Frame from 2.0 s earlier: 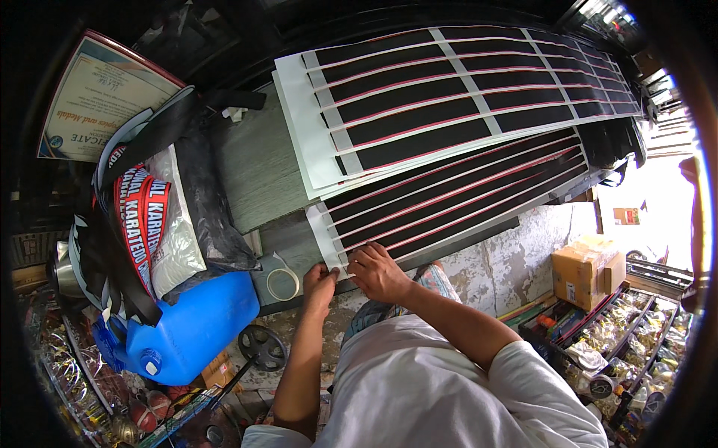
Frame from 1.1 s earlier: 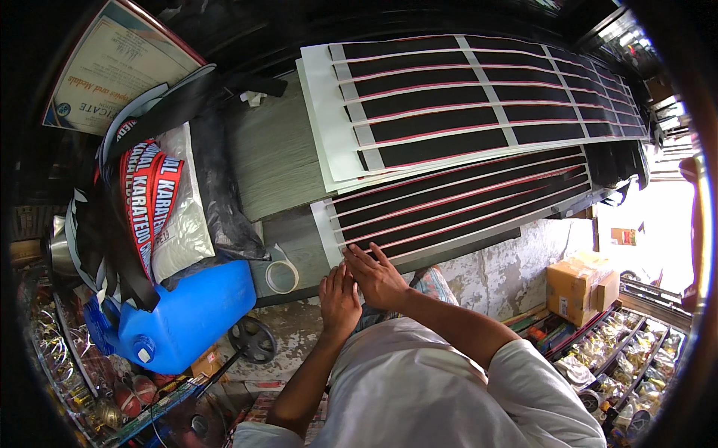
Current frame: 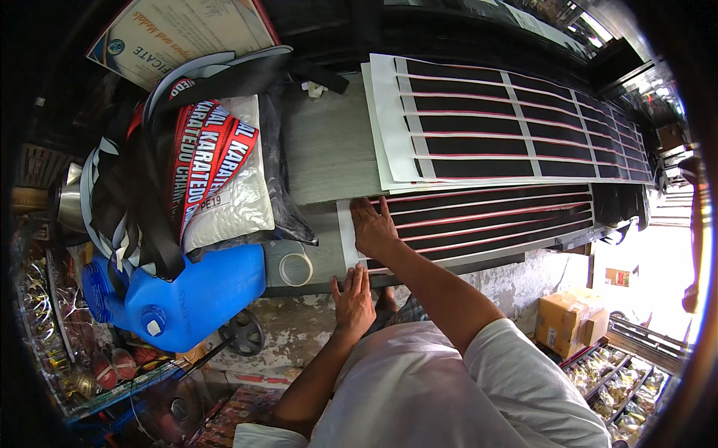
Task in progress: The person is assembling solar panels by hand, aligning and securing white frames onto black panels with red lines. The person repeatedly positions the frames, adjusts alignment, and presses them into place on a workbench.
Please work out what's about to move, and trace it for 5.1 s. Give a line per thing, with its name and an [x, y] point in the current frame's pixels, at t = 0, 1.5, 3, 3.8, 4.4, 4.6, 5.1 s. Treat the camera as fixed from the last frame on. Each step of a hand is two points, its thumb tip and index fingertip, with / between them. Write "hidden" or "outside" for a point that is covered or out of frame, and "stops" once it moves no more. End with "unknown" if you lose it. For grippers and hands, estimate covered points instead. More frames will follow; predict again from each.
roll of masking tape: [295, 269] [295, 269] [295, 269] [286, 269] [443, 304] [454, 299] [464, 299]
left hand: [369, 293]/[364, 269] [358, 239]/[347, 214] [305, 243]/[299, 243] [302, 258]/[289, 248] [435, 300]/[435, 284] [443, 300]/[441, 284] [456, 301]/[450, 286]
right hand: [358, 226]/[354, 202] [521, 273]/[532, 257] [565, 230]/[571, 216] [479, 282]/[473, 267] [440, 274]/[433, 257] [442, 269]/[439, 263] [452, 274]/[449, 270]

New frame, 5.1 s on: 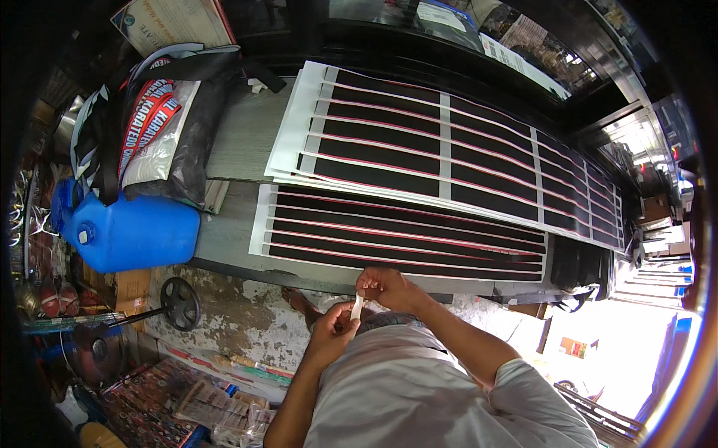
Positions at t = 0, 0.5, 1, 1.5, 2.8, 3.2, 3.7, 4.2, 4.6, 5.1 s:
roll of masking tape: [355, 317] [347, 320] [341, 317] [336, 320] stops
left hand: [358, 321]/[357, 305] [348, 330]/[346, 317] [344, 327]/[341, 314] [341, 327]/[338, 314] [345, 323]/[343, 309] [340, 328]/[337, 313] stops
right hand: [360, 293]/[360, 289] [353, 228]/[356, 208] [351, 226]/[355, 205] [340, 228]/[343, 208] [365, 242]/[359, 226] [353, 230]/[348, 216] stops

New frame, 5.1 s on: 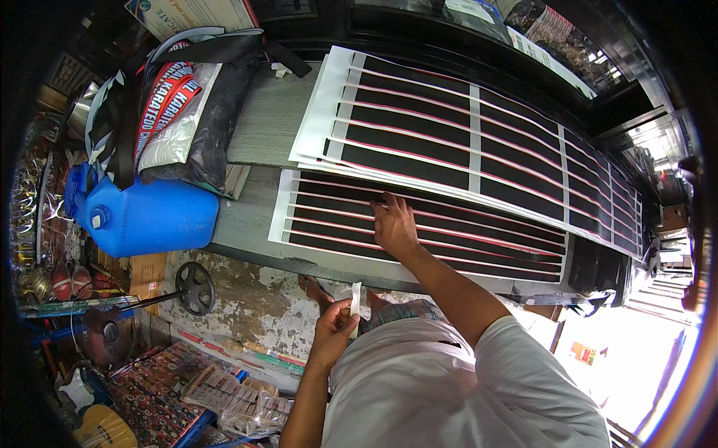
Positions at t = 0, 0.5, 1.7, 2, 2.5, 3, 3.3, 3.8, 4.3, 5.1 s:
roll of masking tape: [355, 312] [356, 313] [356, 315] [358, 309] [358, 312] [364, 252] [364, 251] [364, 253] [354, 289] [359, 290]
strip of masking tape: hidden hidden hidden hidden hidden [368, 207] [368, 206] [368, 209] [361, 221] [364, 222]
left hand: [358, 317]/[356, 303] [360, 318]/[358, 302] [360, 320]/[358, 305] [361, 314]/[359, 298] [362, 307]/[361, 294] [371, 263]/[372, 264] [370, 263]/[373, 262] [369, 261]/[373, 263] [354, 262]/[358, 290] [360, 264]/[360, 289]
right hand: [379, 219]/[373, 203] [371, 218]/[364, 202] [366, 224]/[362, 205] [361, 269]/[358, 259] [362, 280]/[362, 276] [374, 167]/[376, 144] [375, 170]/[374, 148] [376, 170]/[376, 149] [375, 164]/[380, 140] [372, 164]/[378, 139]

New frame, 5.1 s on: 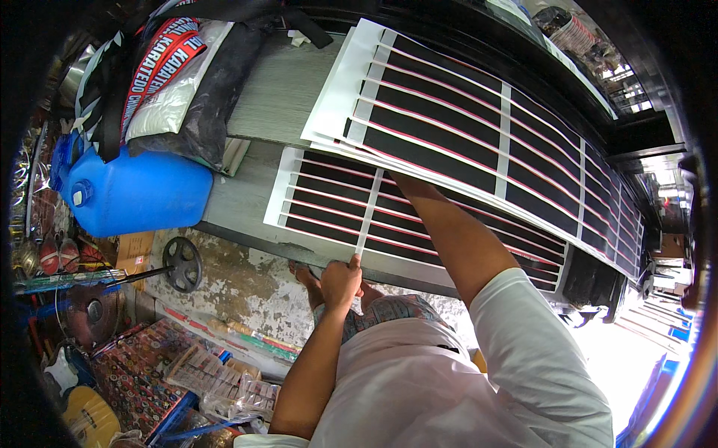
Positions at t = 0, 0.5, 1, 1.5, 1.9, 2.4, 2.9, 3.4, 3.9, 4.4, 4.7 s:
roll of masking tape: [356, 282] [358, 276] [358, 281] [356, 277] [358, 276] [391, 292] [292, 324] [226, 204] stops
left hand: [359, 254]/[355, 281] [359, 253]/[356, 277] [359, 258]/[353, 275] [359, 264]/[356, 263] [364, 265]/[361, 267] [389, 295]/[386, 290] [294, 313]/[294, 315] [238, 219]/[236, 218] [288, 224]/[294, 214] [294, 231]/[298, 217] [303, 232]/[297, 218]
right hand: [381, 151]/[390, 125] [359, 236]/[366, 227] [357, 259]/[353, 241] [353, 252]/[345, 234] [356, 252]/[346, 235] [354, 248]/[347, 235] [389, 309]/[400, 306] [403, 302]/[410, 304] [353, 285]/[354, 282] [339, 284]/[340, 278] [371, 284]/[371, 276]

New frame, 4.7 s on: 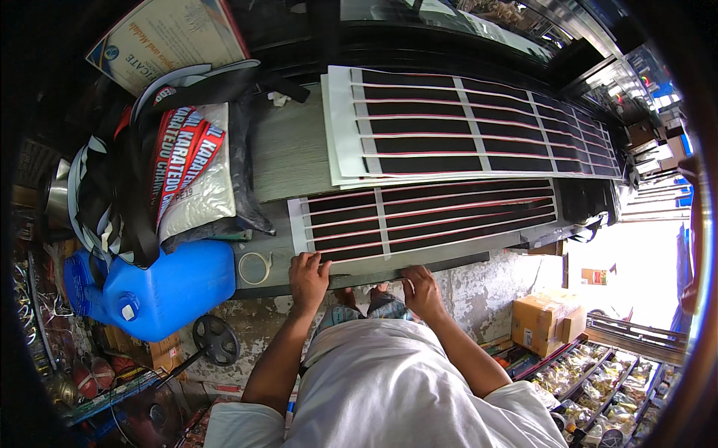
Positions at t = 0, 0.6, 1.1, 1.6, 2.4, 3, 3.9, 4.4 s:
left hand: [329, 263]/[319, 253] [326, 263]/[314, 256] [354, 258]/[346, 251] [373, 256]/[365, 247] stops
right hand: [406, 281]/[402, 274] [415, 261]/[410, 248] [404, 272]/[395, 257] [403, 271]/[392, 254] [400, 275]/[392, 252] [398, 277]/[392, 252] [399, 271]/[389, 254] [399, 271]/[390, 253]

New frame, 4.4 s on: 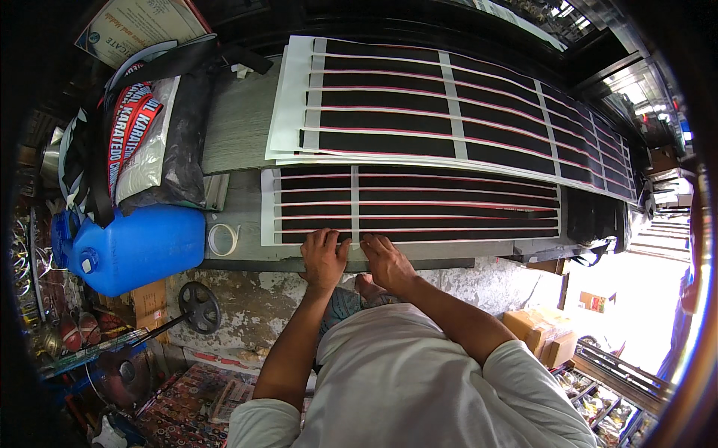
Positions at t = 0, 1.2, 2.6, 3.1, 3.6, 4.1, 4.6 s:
left hand: [348, 241]/[337, 233] [282, 242]/[282, 234] [281, 241]/[280, 234] [283, 237]/[281, 224] [301, 240]/[282, 221] [317, 245]/[295, 220] [354, 257]/[344, 225]
right hand: [371, 264]/[364, 243] [358, 244]/[357, 233] [369, 253]/[361, 246] [402, 259]/[394, 243] [411, 256]/[404, 243] [411, 258]/[404, 244] [379, 251]/[373, 234]

